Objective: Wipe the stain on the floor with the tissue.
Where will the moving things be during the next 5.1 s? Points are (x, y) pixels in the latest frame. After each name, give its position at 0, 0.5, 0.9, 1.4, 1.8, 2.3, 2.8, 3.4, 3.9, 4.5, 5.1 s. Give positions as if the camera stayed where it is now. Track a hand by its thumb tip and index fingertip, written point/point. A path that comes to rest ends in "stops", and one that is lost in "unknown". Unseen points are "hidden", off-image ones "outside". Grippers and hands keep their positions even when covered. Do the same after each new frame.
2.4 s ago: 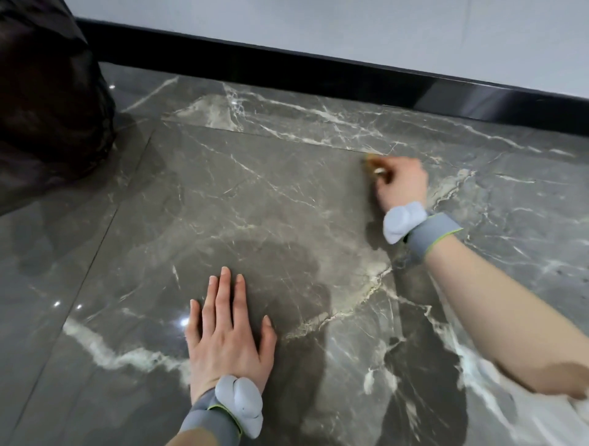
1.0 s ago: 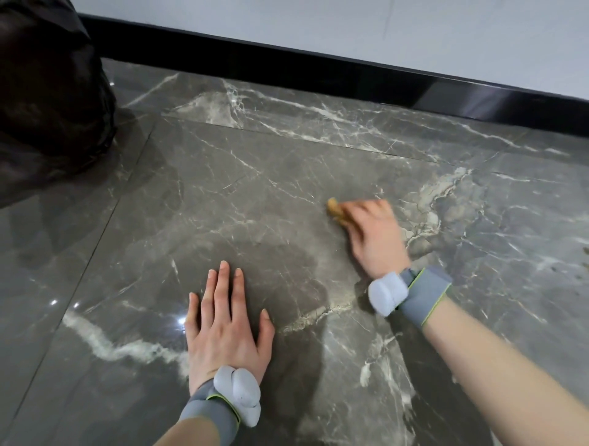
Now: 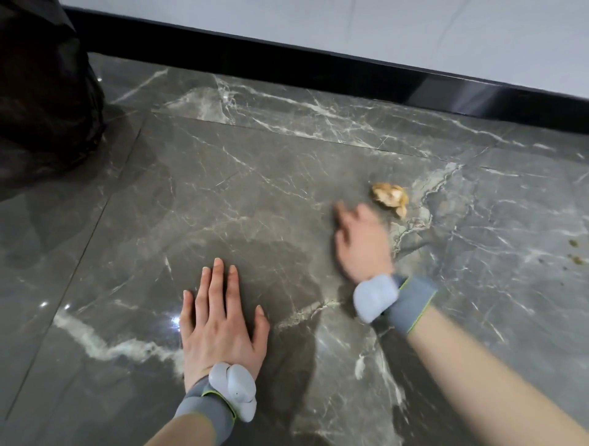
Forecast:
brown-stained crumpled tissue: (390, 197) (390, 197) (266, 237) (332, 232) (381, 229) (367, 243) (254, 259) (309, 176) (433, 172) (342, 194) (242, 270)
right hand: (345, 225)/(341, 205) (356, 211)/(357, 183) (275, 242)/(257, 228) (277, 283)/(261, 265) (365, 233)/(367, 224) (366, 260)/(354, 241) (266, 261)/(245, 250) (316, 184)/(306, 172) (426, 166)/(430, 164) (352, 207)/(337, 189) (263, 279)/(237, 263)

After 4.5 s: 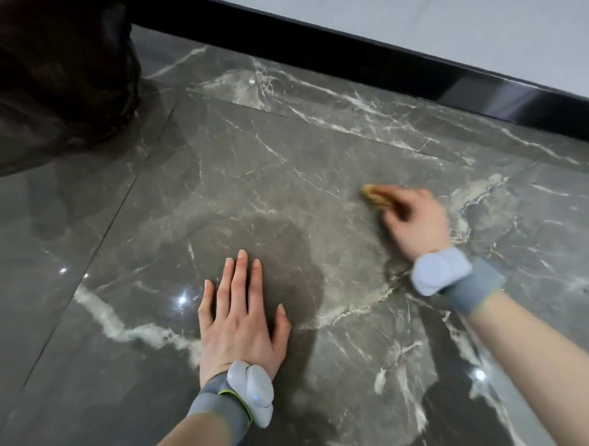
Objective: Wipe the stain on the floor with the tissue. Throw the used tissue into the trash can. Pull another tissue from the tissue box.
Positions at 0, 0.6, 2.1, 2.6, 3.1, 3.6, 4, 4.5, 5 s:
brown-stained crumpled tissue: (375, 196) (266, 266) (319, 428) (23, 358) outside hidden hidden hidden hidden
green tissue pack: hidden hidden outside outside outside outside outside outside (75, 217)
left hand: (275, 305)/(249, 266) (279, 305)/(250, 266) (239, 369)/(234, 285) outside outside/(11, 293) (6, 339)/(11, 288) (8, 338)/(6, 285) (11, 336)/(7, 285) (16, 339)/(14, 287)
right hand: (386, 211)/(371, 190) (287, 278)/(261, 258) (325, 434)/(307, 404) (57, 330)/(15, 332) outside outside outside outside (45, 240)/(38, 244)

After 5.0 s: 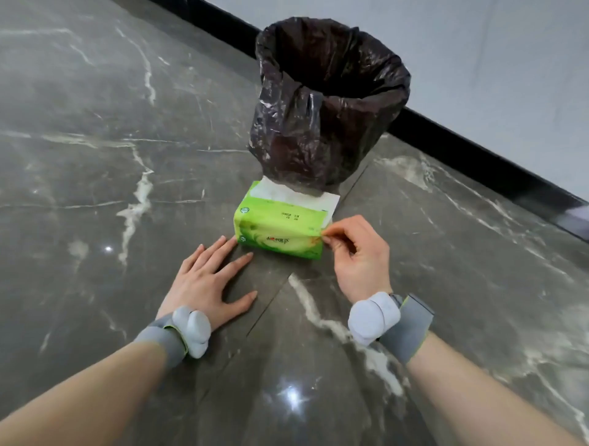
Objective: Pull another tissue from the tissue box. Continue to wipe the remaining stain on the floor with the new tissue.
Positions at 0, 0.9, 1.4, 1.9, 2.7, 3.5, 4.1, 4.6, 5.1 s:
green tissue pack: (284, 221) (406, 325) (405, 347) (395, 343) (398, 302) (361, 281) (361, 281) hidden hidden
white tissue: hidden hidden hidden (512, 406) outside outside outside outside outside
left hand: (254, 293)/(248, 255) (465, 431)/(421, 298) outside/(460, 329) (469, 439)/(450, 318) outside/(574, 338) outside outside outside outside
right hand: (330, 235)/(325, 236) (503, 425)/(514, 436) (487, 385)/(512, 354) (535, 391)/(552, 410) outside outside outside outside outside

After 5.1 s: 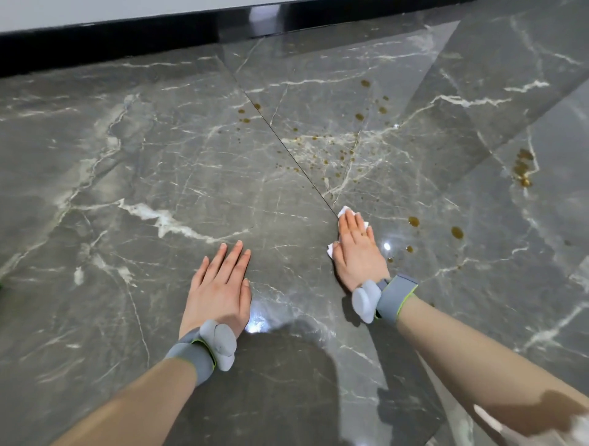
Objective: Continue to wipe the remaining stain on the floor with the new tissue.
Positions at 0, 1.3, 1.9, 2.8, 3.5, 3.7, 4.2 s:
white tissue: (349, 226) (370, 255) (443, 293) (423, 241) (365, 243) (265, 277) (356, 254)
right hand: (339, 240)/(344, 211) (358, 269)/(361, 239) (429, 298)/(444, 275) (412, 248)/(428, 228) (357, 261)/(366, 227) (253, 306)/(244, 277) (344, 274)/(352, 240)

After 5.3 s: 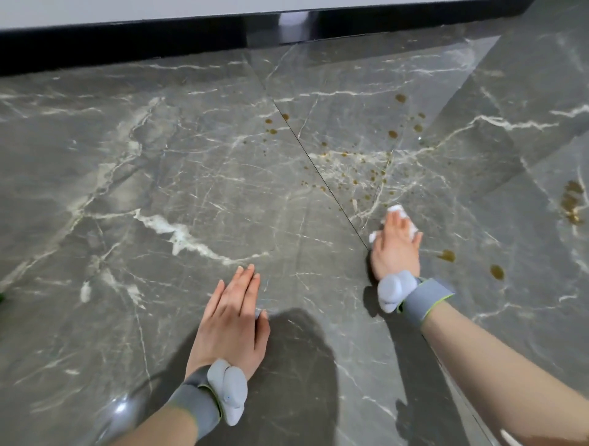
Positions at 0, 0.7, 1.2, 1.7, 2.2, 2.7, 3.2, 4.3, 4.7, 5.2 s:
white tissue: (396, 224) (307, 221) (330, 218) (404, 269) (364, 309) (480, 298) (477, 272) (395, 249) (514, 267) (527, 273)
left hand: (261, 308)/(251, 277) (260, 309)/(249, 279) (259, 310)/(248, 277) (262, 311)/(250, 279) (264, 307)/(246, 285) (362, 294)/(345, 258) (356, 292)/(345, 260) stops
right hand: (380, 234)/(391, 210) (299, 236)/(300, 207) (319, 235)/(321, 209) (395, 287)/(389, 255) (360, 342)/(348, 308) (464, 303)/(478, 282) (486, 270)/(486, 248) (394, 274)/(380, 237) (486, 269)/(502, 255) (483, 269)/(516, 258)

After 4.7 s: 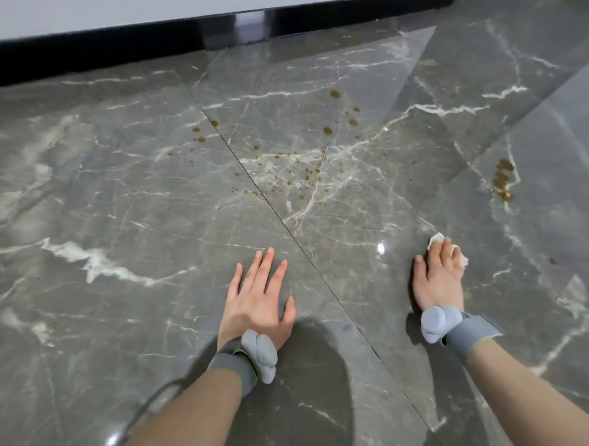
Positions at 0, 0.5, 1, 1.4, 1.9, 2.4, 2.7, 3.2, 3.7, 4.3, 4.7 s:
white tissue: (445, 250) (457, 254) (343, 271) (360, 246) (459, 252) (415, 262) (368, 238) (360, 209) (213, 201) (191, 205) (326, 182)
left hand: (287, 297)/(279, 265) (287, 296)/(278, 266) (285, 296)/(278, 266) (285, 297)/(279, 266) (284, 297)/(278, 269) (284, 298)/(277, 270) (230, 262)/(230, 232) (147, 249)/(139, 230) (147, 250)/(141, 230) (144, 251)/(136, 230) (145, 251)/(136, 228)
right hand: (420, 255)/(435, 239) (417, 255)/(447, 240) (343, 281)/(337, 263) (356, 257)/(361, 229) (447, 259)/(464, 243) (416, 275)/(415, 247) (362, 249)/(372, 221) (357, 215)/(367, 196) (212, 214)/(207, 187) (193, 220)/(184, 195) (320, 193)/(334, 168)

